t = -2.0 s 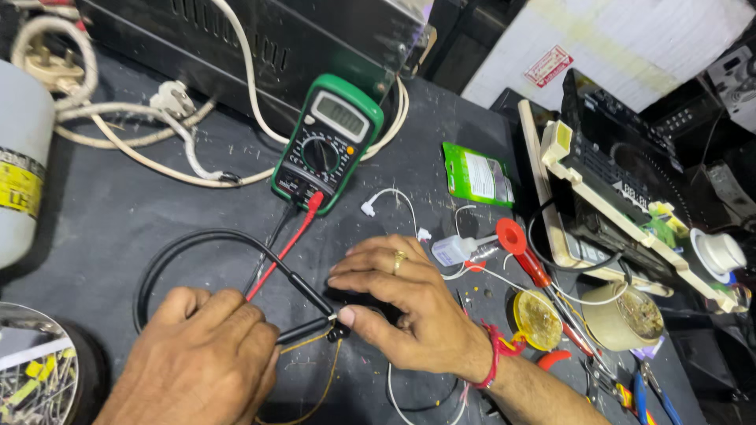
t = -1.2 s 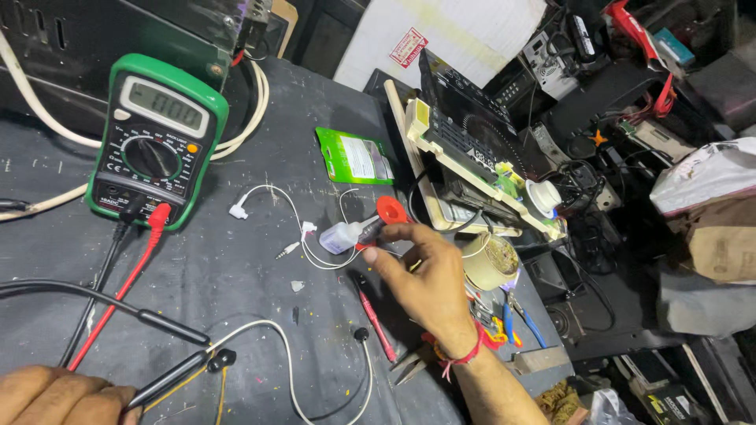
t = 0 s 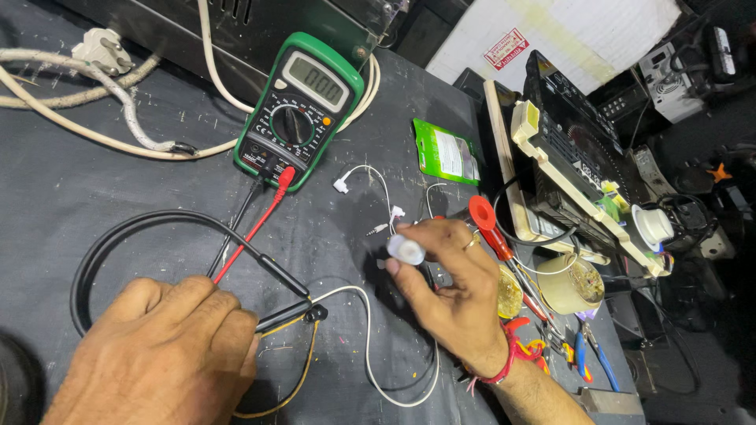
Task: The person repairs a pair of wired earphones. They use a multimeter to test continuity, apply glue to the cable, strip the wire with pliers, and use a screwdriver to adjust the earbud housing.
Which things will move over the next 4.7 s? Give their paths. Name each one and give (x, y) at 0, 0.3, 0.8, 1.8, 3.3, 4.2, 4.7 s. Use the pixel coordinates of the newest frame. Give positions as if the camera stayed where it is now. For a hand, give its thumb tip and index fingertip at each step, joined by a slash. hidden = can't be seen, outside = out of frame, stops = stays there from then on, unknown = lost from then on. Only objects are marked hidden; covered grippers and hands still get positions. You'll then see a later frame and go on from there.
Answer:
small white glue bottle: (405, 249) (345, 282) (357, 260) (369, 242) (350, 185) stops
black neckband earphones: (256, 256) (252, 256) (256, 259) (255, 262) (250, 251) (240, 237) (261, 248)
left hand: (252, 354)/(231, 351) (257, 355)/(234, 347) (239, 351)/(226, 356) (228, 363)/(230, 335) (236, 348)/(221, 351) (262, 323)/(244, 322) (259, 325)/(243, 320)
right hand: (394, 262)/(404, 230) (351, 287)/(339, 255) (358, 269)/(354, 234) (386, 256)/(364, 225) (365, 205)/(387, 147) outside (118, 101)/(145, 87)

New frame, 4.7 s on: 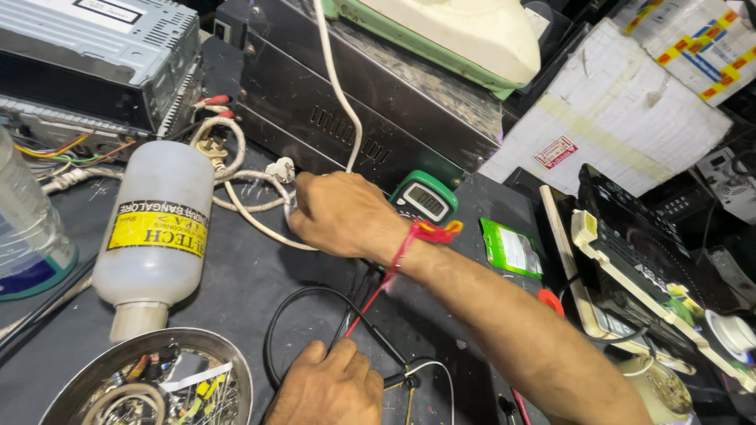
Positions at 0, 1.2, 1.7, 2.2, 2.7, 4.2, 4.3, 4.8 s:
thin wooden stick: hidden (425, 347) (423, 345) (426, 348) (426, 367) (411, 388) stops
left hand: (367, 395)/(352, 389) (345, 409)/(345, 394) (343, 422)/(347, 403) (343, 419)/(341, 410) (354, 410)/(348, 412) (366, 413)/(348, 415) stops
right hand: (301, 219)/(313, 208) (455, 342)/(450, 334) (452, 345)/(452, 340) (450, 348)/(453, 346) (446, 369)/(453, 363) (420, 385)/(426, 381) stops

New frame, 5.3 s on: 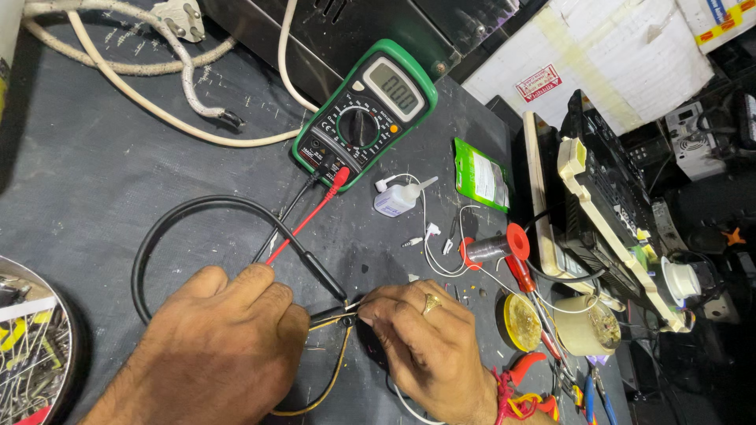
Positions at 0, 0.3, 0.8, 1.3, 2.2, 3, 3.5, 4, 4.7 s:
black neckband earphones: (300, 251) (295, 252) (222, 279) (265, 258) (292, 264) stops
thin wooden stick: (350, 313) (368, 284) (318, 249) (264, 212) stops
pink precision screwdriver: hidden hidden (490, 326) (472, 344) (426, 262) (407, 307) (389, 315) (390, 322) (421, 321)
left hand: (288, 344)/(264, 352) (279, 352)/(263, 350) (240, 343)/(242, 321) (247, 335)/(245, 322) (260, 367)/(253, 362) (279, 364)/(264, 357) (280, 363)/(262, 356) (282, 362)/(260, 359) (282, 373)/(265, 365)
right hand: (370, 317)/(371, 308) (403, 292)/(399, 282) (516, 255)/(512, 242) (484, 359)/(475, 340) (410, 270)/(416, 256) (391, 324)/(398, 305) (366, 332)/(375, 314) (365, 338)/(376, 322) (388, 331)/(379, 303)

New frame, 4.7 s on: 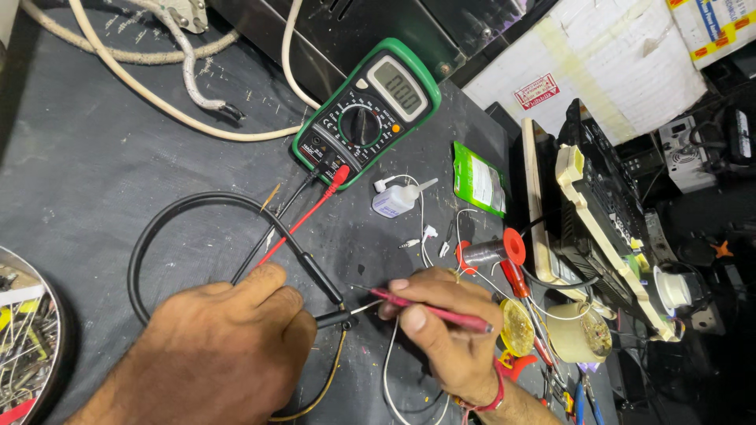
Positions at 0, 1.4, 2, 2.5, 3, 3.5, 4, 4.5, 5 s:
black neckband earphones: (299, 254) (301, 263) stops
pink precision screwdriver: (428, 311) (448, 312) (416, 302) (420, 357) (401, 359) stops
left hand: (288, 360)/(271, 352) (288, 377)/(267, 374) (280, 367)/(274, 360) (291, 390)/(275, 375) (298, 387)/(278, 369) (303, 385)/(284, 370) (303, 385)/(281, 373) (303, 386)/(284, 372) (305, 386)/(289, 372)
right hand: (396, 319)/(387, 292) (437, 304)/(431, 276) (401, 305)/(402, 292) (403, 367)/(408, 349) (381, 371)/(384, 354) (378, 368)/(381, 351) (374, 369)/(379, 352) stops

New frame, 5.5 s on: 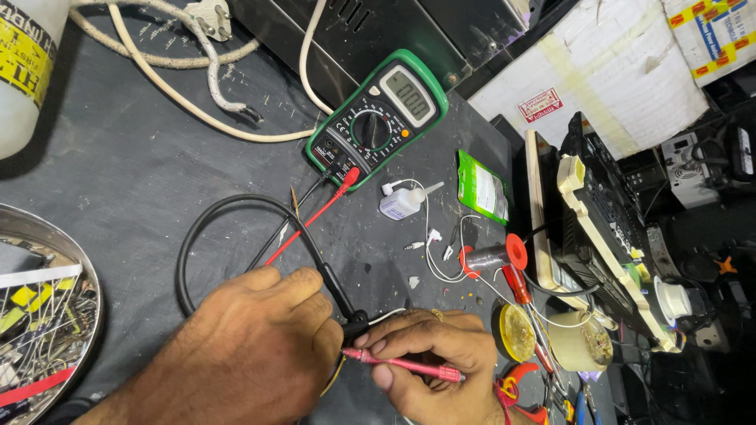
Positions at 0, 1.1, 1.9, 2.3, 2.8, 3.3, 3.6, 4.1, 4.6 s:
black neckband earphones: (321, 264) (332, 270) (334, 271) (338, 272) (345, 266) (354, 269) (359, 272) (347, 275) (339, 278)
pink precision screwdriver: (399, 362) (400, 343) (402, 337) (396, 339) (394, 336) (407, 342) (410, 347) (398, 349) (389, 357)
left hand: (318, 374)/(303, 360) (315, 375)/(296, 368) (298, 371)/(305, 353) (324, 362)/(323, 318) (338, 352)/(350, 326) (356, 352)/(360, 331) (362, 355)/(369, 334) (341, 382)/(349, 364) (336, 389)/(325, 381)
right hand: (374, 369)/(382, 355) (361, 352)/(369, 328) (374, 347)/(383, 331) (366, 345)/(377, 327) (363, 341)/(376, 320) (375, 344)/(386, 325) (378, 344)/(390, 328) (364, 355)/(379, 339) (356, 358)/(367, 345)

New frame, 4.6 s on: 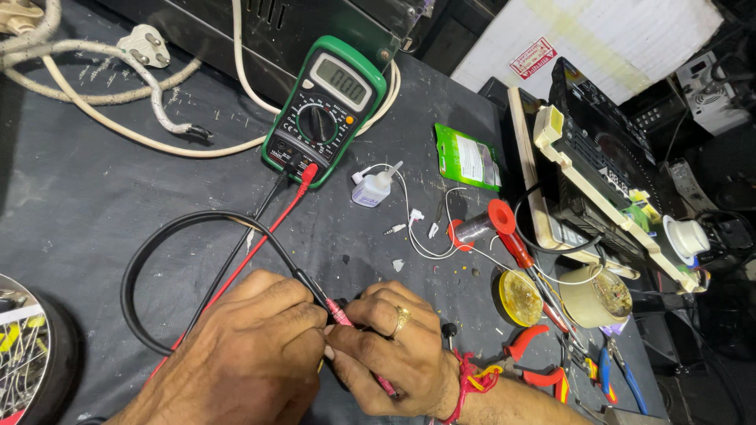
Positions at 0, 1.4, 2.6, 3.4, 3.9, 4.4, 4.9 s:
black neckband earphones: (297, 273) (194, 220) (213, 226) stops
pink precision screwdriver: (358, 341) (404, 289) (401, 325) (404, 330) (411, 331) (411, 330) (403, 343)
left hand: (311, 379)/(292, 373) (290, 339)/(287, 327) (306, 359)/(301, 342) (313, 351)/(303, 342) (307, 361)/(299, 346) stops
right hand: (328, 347)/(330, 332) (392, 299)/(391, 277) (394, 337)/(386, 317) (391, 337)/(386, 321) (401, 338)/(394, 322) (399, 336)/(393, 322) (385, 346)/(384, 328)

